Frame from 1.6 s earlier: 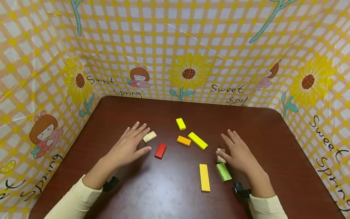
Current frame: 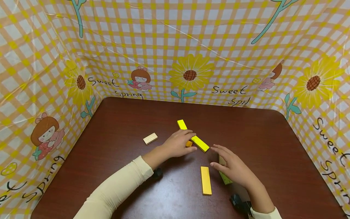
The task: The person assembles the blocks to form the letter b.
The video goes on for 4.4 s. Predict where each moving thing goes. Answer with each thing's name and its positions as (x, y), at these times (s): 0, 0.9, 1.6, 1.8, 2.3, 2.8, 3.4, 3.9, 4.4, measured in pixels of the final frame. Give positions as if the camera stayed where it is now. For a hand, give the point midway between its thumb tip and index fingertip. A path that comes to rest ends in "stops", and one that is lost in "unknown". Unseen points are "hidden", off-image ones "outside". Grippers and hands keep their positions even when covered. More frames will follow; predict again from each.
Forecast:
long bright yellow block: (200, 143) (200, 142) (196, 141) (196, 141) (194, 142) (192, 143) (190, 142) (190, 140) (188, 138)
long golden yellow block: (206, 181) (206, 181) (205, 179) (203, 176) (199, 170) (194, 165) (192, 164) (190, 161) (188, 158)
left hand: (205, 141) (207, 146) (204, 145) (203, 145) (202, 144) (201, 145) (199, 145) (199, 143) (197, 141)
right hand: (218, 155) (213, 174) (212, 176) (211, 174) (207, 167) (204, 163) (200, 161) (198, 158) (197, 155)

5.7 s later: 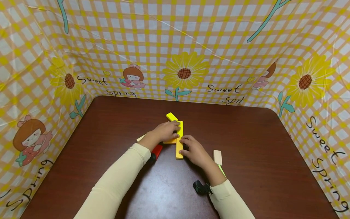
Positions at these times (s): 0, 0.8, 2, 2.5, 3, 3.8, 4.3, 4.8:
short orange block: (170, 142) (170, 142) (170, 142) (170, 140) (165, 140) (163, 140) (162, 141) (161, 146)
red block: (157, 151) (157, 151) (157, 151) (157, 151) (157, 151) (151, 157) (154, 160) (159, 167)
left hand: (189, 132) (189, 130) (179, 133) (178, 140) (174, 140) (171, 141) (171, 141) (170, 147)
right hand: (189, 145) (188, 143) (188, 143) (186, 144) (174, 150) (166, 154) (166, 158) (170, 163)

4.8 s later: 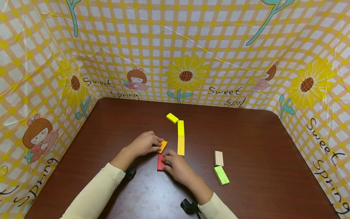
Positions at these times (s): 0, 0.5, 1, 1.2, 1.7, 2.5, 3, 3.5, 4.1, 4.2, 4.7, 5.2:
short orange block: (163, 147) (163, 152) (165, 159) (167, 161) (176, 166) (179, 165) (181, 163) stops
red block: (161, 162) (166, 169) (172, 174) (176, 175) (183, 180) (184, 182) (182, 181) (180, 178) stops
left hand: (172, 147) (171, 153) (173, 161) (175, 164) (184, 169) (188, 165) stops
right hand: (171, 163) (177, 169) (182, 174) (186, 176) (193, 180) (195, 183) (192, 182) (189, 180) (189, 179) (189, 179) (189, 178) (194, 172)

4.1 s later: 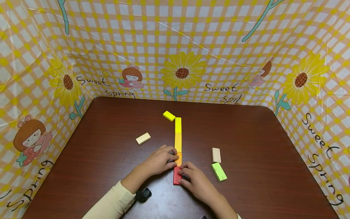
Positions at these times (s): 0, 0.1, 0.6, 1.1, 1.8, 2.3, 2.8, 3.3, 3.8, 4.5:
left hand: (188, 160) (188, 160) (188, 160) (187, 161) (189, 154) (190, 149) stops
right hand: (187, 177) (187, 177) (187, 176) (192, 170) (195, 148) (193, 130) (187, 120) (182, 116) (179, 116) (181, 114)

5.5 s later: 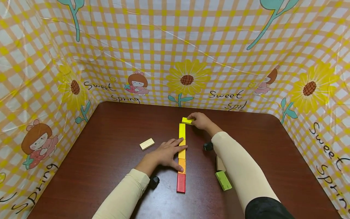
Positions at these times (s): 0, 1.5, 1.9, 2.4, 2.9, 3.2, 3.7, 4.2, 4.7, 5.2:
short yellow block: (188, 121) (198, 146) (197, 153) (195, 159) stops
right hand: (199, 120) (209, 145) (209, 152) (206, 158) (206, 158) (205, 157) (206, 154) (218, 152) (229, 155) (231, 160)

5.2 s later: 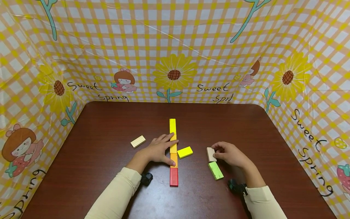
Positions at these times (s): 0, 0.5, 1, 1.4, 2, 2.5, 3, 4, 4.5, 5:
pale wooden block: (211, 155) (210, 155) (206, 156) (203, 157) stops
light green block: (216, 171) (216, 171) (216, 171) (216, 171) (216, 171) (216, 171) (216, 171) (214, 172) (211, 174) (208, 174)
right hand: (221, 151) (218, 151) (214, 152) (211, 153) (209, 153) (208, 152) (217, 152) (222, 167) (220, 169) (218, 169)

